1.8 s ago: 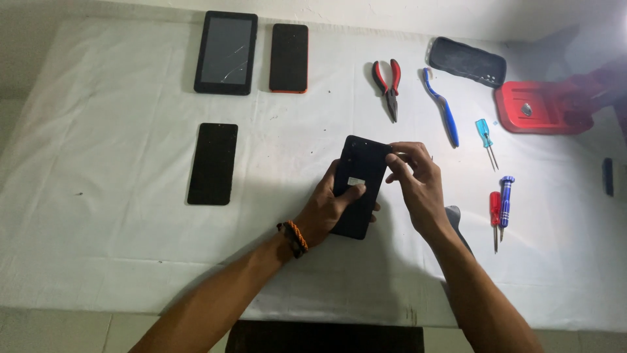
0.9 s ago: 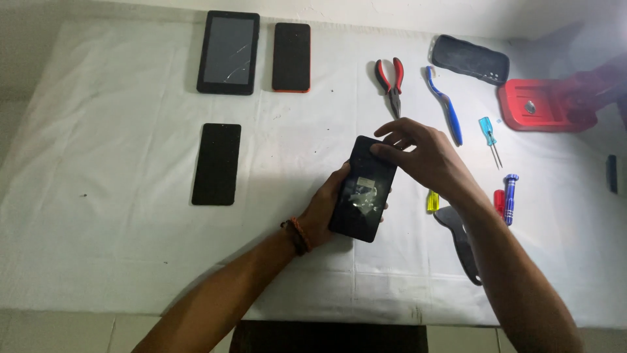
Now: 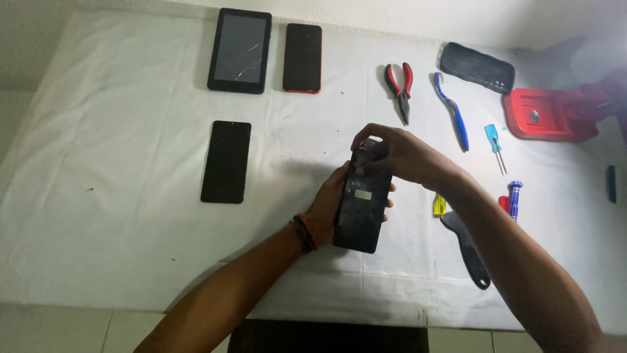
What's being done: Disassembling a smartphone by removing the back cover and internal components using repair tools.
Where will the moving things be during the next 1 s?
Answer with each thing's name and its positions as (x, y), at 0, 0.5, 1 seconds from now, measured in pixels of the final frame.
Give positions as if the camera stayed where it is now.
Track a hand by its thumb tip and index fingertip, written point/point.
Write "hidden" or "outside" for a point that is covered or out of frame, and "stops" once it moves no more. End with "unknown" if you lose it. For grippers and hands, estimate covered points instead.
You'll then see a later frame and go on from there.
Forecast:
black phone back cover with white sticker: (362, 198) (392, 167) (423, 182)
left hand: (358, 155)/(385, 173) (352, 163)/(374, 166) (358, 176)/(361, 154)
right hand: (353, 175)/(349, 149) (397, 132)/(389, 115) (436, 138)/(426, 123)

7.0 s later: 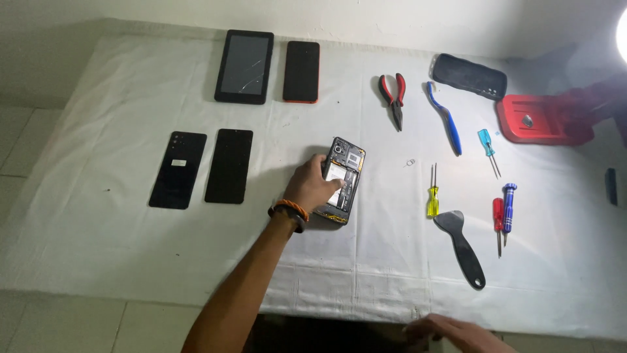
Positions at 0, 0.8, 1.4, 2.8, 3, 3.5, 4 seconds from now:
black smartphone body: (340, 180) (356, 165) (358, 165) (354, 158) stops
left hand: (341, 182)/(330, 164) (347, 160)/(352, 147) (344, 159)/(350, 147) (337, 145)/(345, 136) stops
right hand: outside/(407, 331) (366, 169)/(362, 157) (374, 167)/(364, 155) (380, 170)/(364, 158) stops

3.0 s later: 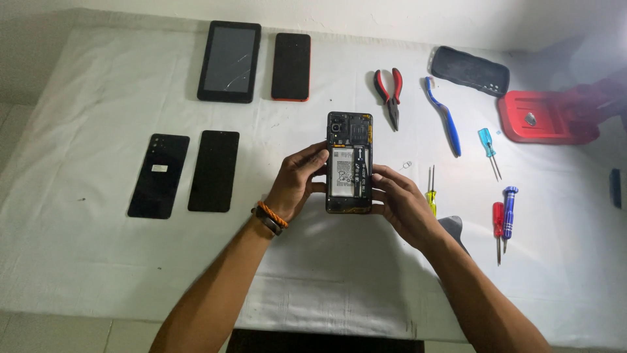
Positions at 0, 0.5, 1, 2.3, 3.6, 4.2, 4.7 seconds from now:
black smartphone body: (350, 163) (351, 162) (352, 161) (335, 180) stops
left hand: (328, 151)/(338, 138) (329, 151)/(338, 138) (330, 152)/(340, 137) (316, 145)/(319, 155) (316, 150)/(319, 156) stops
right hand: (377, 176)/(360, 164) (376, 176)/(359, 164) (376, 176)/(359, 162) (357, 190)/(342, 184) stops

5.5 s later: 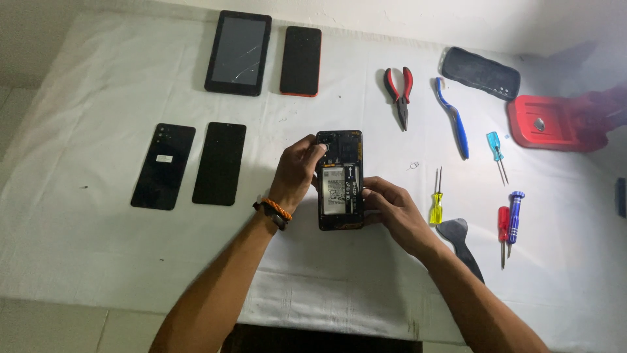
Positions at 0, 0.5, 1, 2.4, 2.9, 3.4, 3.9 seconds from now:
black smartphone body: (340, 180) (340, 180) (340, 180) (352, 167) (373, 154) (377, 161) (360, 140)
left hand: (319, 145)/(322, 152) (323, 147)/(326, 152) (323, 148)/(326, 154) (334, 151)/(343, 147) (354, 171)/(360, 153) (358, 178)/(364, 158) (344, 158)/(347, 137)
right hand: (362, 190)/(347, 184) (362, 190)/(347, 184) (362, 190)/(347, 183) (374, 180)/(359, 173) (390, 167)/(377, 159) (392, 164)/(385, 174) (377, 176)/(369, 159)

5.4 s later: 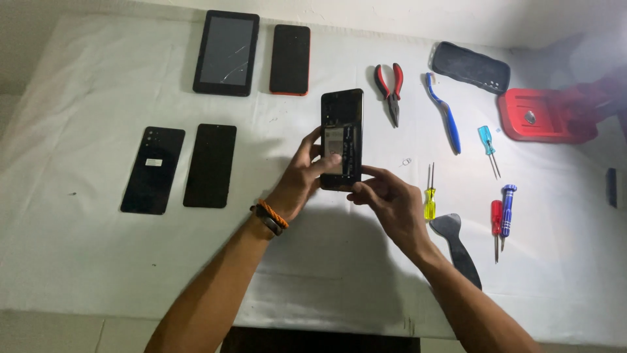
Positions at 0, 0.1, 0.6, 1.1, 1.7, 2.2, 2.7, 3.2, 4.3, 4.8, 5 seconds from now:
black smartphone body: (342, 139) (340, 142) (335, 143) (334, 143) (339, 143) (333, 153) stops
left hand: (343, 156)/(327, 126) (351, 164)/(324, 128) (348, 160)/(330, 132) (347, 161)/(328, 130) (357, 172)/(325, 123) (342, 161)/(324, 138) (344, 167)/(325, 143) stops
right hand: (353, 187)/(358, 166) (345, 195)/(354, 170) (342, 203)/(344, 196) (343, 202)/(345, 198) (349, 190)/(350, 178) (349, 191)/(344, 179) (410, 163)/(401, 152) (414, 160)/(406, 155) (411, 172)/(413, 152) (407, 165)/(394, 150) (406, 167)/(393, 153)

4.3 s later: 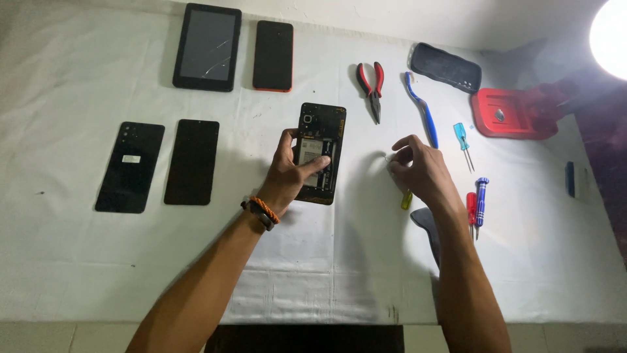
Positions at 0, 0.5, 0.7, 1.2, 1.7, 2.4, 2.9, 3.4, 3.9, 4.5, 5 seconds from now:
black smartphone body: (320, 154) (319, 154) (319, 154) (319, 154) (319, 156) (318, 154) (319, 156) (321, 157) (320, 170) stops
small metal SIM ejector pin: (388, 158) (388, 158) (388, 158) (387, 156) (382, 167) (372, 270) (369, 274) (365, 212) (361, 147) (355, 149) (350, 150)
left hand: (331, 166)/(314, 141) (330, 166)/(314, 141) (330, 164)/(314, 140) (328, 164)/(313, 140) (328, 164)/(313, 141) (326, 160)/(310, 140) (326, 162)/(311, 141) (331, 169)/(316, 143) (336, 156)/(323, 146) stops
right hand: (394, 169)/(395, 150) (390, 162)/(377, 147) (388, 164)/(376, 151) (391, 165)/(381, 156) (385, 169)/(386, 164) (360, 337)/(357, 295) (373, 289)/(364, 270) (397, 229)/(392, 225) (366, 151)/(368, 140) (358, 150)/(363, 142) (362, 154)/(366, 146)

